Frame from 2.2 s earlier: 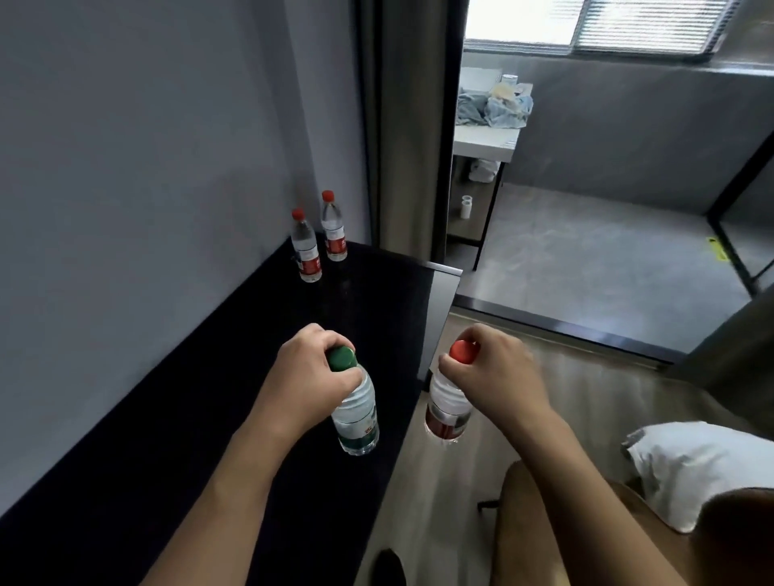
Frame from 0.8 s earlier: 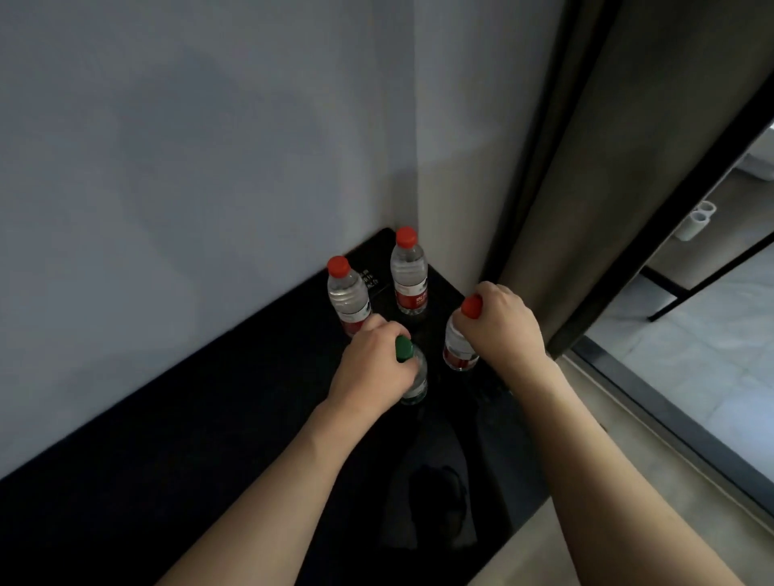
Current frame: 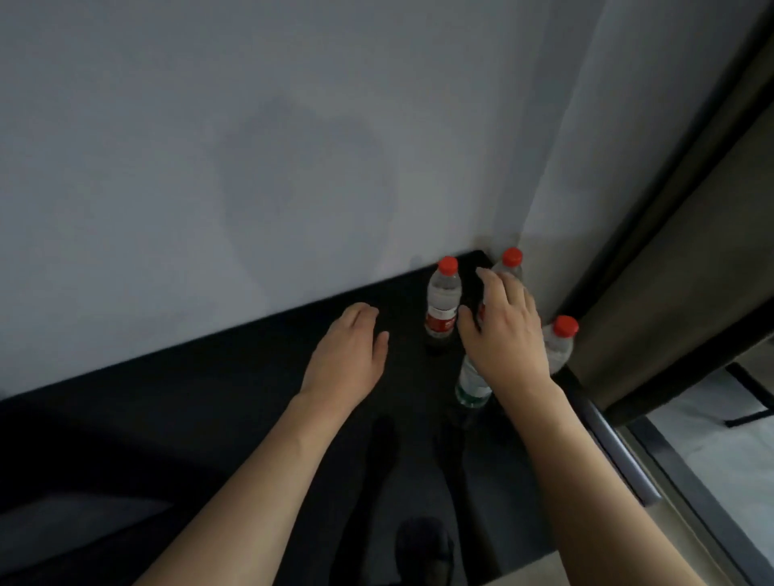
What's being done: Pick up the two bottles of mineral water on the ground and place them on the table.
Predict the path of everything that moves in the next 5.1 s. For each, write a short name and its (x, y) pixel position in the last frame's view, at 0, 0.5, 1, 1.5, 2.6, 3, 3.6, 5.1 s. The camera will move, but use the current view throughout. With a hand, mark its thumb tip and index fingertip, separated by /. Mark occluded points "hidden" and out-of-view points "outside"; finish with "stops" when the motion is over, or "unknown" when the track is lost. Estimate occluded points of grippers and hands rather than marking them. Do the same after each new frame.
left hand: (387, 332)/(375, 304) (78, 425)/(71, 392) outside outside unknown
right hand: (466, 308)/(483, 270) (168, 399)/(176, 340) outside outside unknown

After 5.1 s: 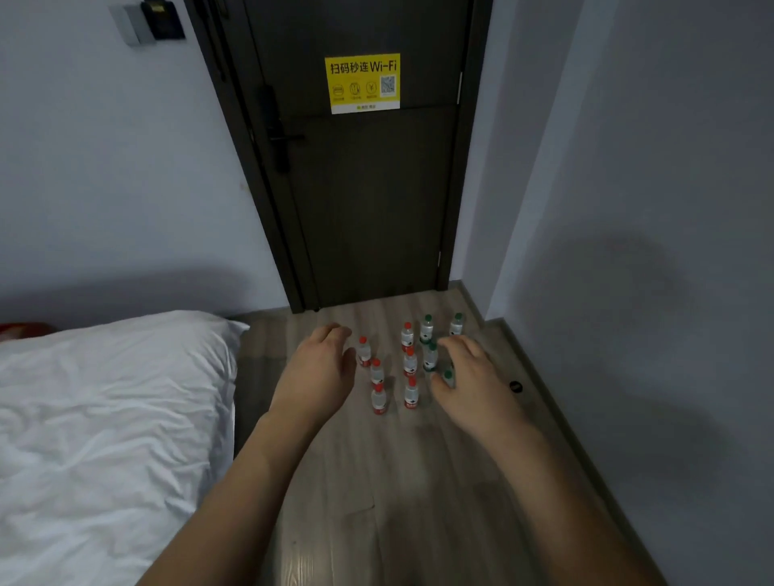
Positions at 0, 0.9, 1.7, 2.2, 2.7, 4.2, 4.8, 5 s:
red-capped water bottle: (379, 398) (379, 398) (378, 392) (378, 389) (367, 291) (565, 278) outside outside
red-capped water bottle: (411, 391) (411, 391) (411, 391) (407, 390) (407, 293) (594, 346) outside outside
left hand: (351, 348)/(348, 326) (353, 269)/(353, 263) (385, 383)/(383, 373) (380, 377)/(374, 376) (369, 266)/(363, 265) (589, 241)/(589, 236) outside unknown
right hand: (432, 373)/(438, 333) (391, 281)/(396, 267) (405, 383)/(411, 373) (406, 377)/(411, 376) (405, 267)/(414, 264) (620, 302)/(632, 308) outside unknown

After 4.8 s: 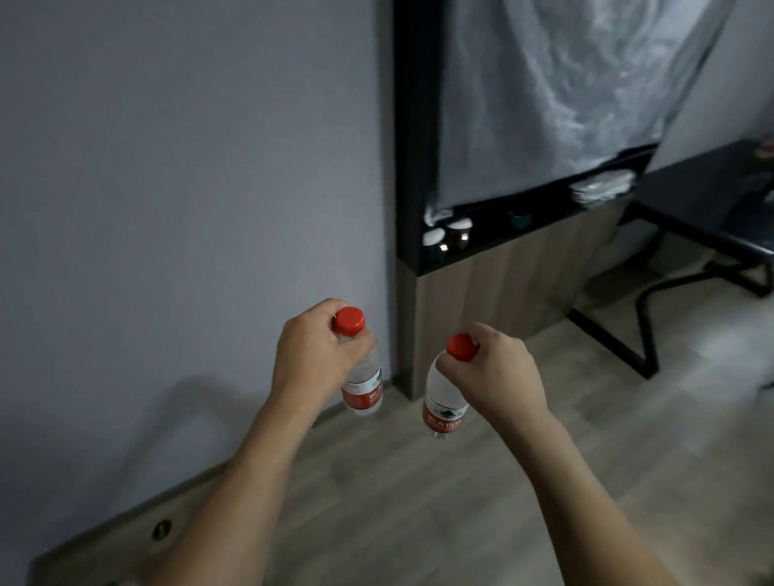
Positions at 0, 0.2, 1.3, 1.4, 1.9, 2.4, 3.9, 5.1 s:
red-capped water bottle: (359, 370) (468, 359) (757, 286) (769, 285) outside outside outside outside
red-capped water bottle: (446, 393) (556, 398) outside outside outside outside outside outside
left hand: (366, 330)/(357, 326) (492, 320)/(483, 316) outside outside outside outside outside outside
right hand: (444, 357)/(454, 353) (567, 360)/(577, 359) outside outside outside outside outside outside

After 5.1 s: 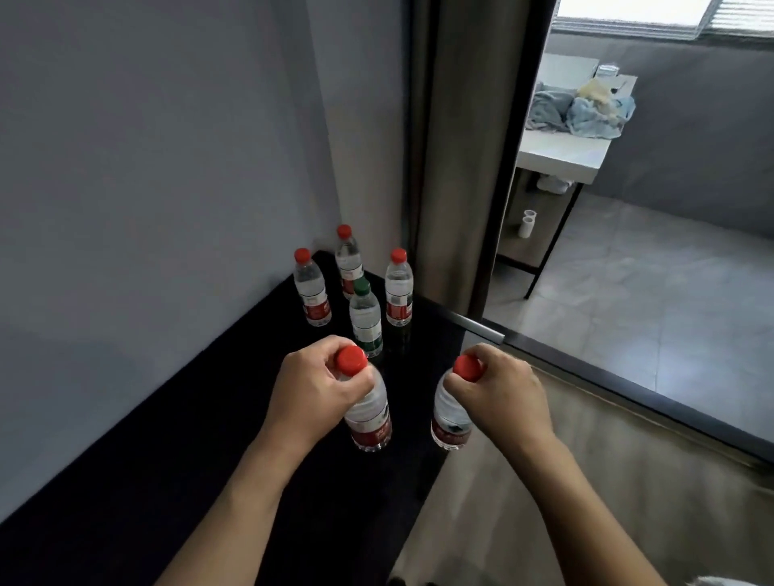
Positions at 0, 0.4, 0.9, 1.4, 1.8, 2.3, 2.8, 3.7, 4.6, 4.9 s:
red-capped water bottle: (366, 406) (308, 378) (222, 380) (210, 373) (207, 373) (207, 373) (207, 373) hidden hidden hidden
red-capped water bottle: (453, 408) (378, 374) (291, 344) (271, 327) (272, 327) (272, 327) (272, 327) hidden hidden hidden
left hand: (371, 371)/(365, 367) (305, 343)/(294, 339) (207, 344)/(197, 337) (196, 346)/(187, 341) (180, 351)/(154, 349) (30, 481)/outside outside unknown
right hand: (449, 372)/(457, 359) (361, 339)/(369, 335) (270, 311)/(277, 309) (247, 295)/(251, 291) (238, 291)/(239, 267) (103, 390)/(81, 354) outside unknown

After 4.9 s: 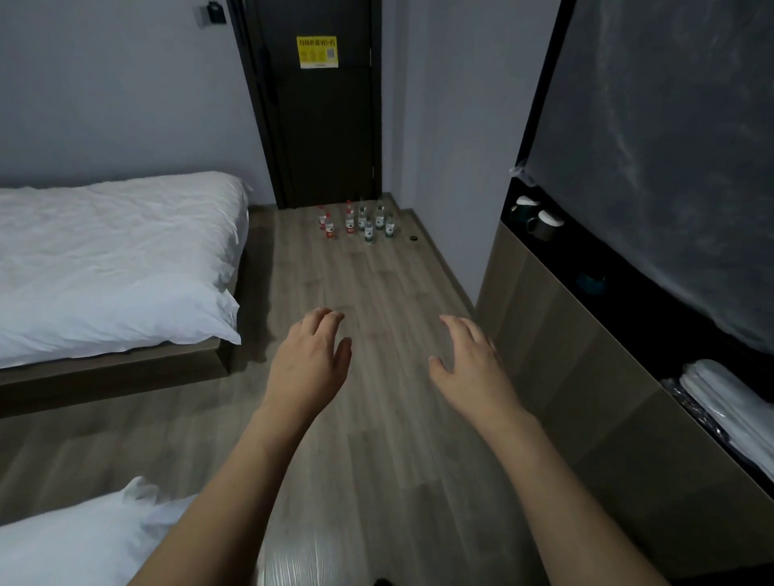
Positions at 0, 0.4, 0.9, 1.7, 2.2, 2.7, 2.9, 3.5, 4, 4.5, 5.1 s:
left hand: (345, 341)/(337, 318) (325, 273)/(317, 257) (282, 212)/(277, 202) (310, 149)/(306, 144) (324, 131)/(321, 128) (330, 112)/(328, 109) (335, 110)/(334, 108) (344, 106)/(344, 106) (357, 158)/(358, 159) (371, 211)/(369, 210) (370, 216)/(368, 217)
right hand: (433, 355)/(443, 314) (383, 278)/(391, 248) (328, 212)/(335, 191) (344, 151)/(349, 138) (350, 134)/(355, 125) (352, 113)/(356, 106) (356, 112)/(360, 105) (362, 107)/(365, 103) (372, 160)/(376, 157) (384, 212)/(390, 208) (385, 215)/(389, 216)

